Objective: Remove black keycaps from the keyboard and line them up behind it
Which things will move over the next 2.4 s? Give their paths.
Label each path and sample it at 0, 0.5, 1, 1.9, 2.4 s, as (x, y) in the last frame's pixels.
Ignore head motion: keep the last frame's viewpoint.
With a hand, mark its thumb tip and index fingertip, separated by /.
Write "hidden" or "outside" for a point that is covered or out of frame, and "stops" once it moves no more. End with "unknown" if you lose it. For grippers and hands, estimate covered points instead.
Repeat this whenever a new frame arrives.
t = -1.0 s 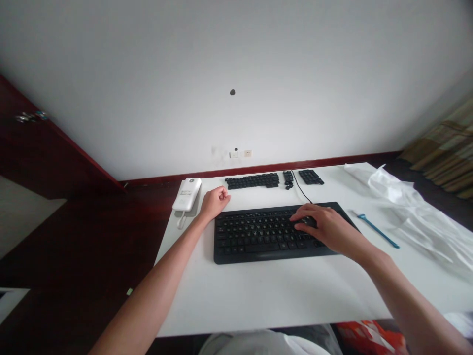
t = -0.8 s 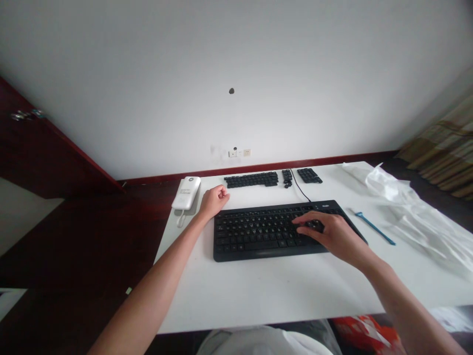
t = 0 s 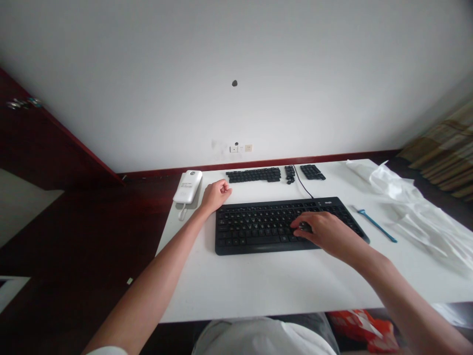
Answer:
black keycap: hidden hidden (328, 204) (312, 215) (313, 217)
right hand: (296, 229)/(291, 228) (296, 228)/(291, 222) (306, 191)/(317, 213) (293, 205)/(304, 227) (293, 205)/(302, 229)

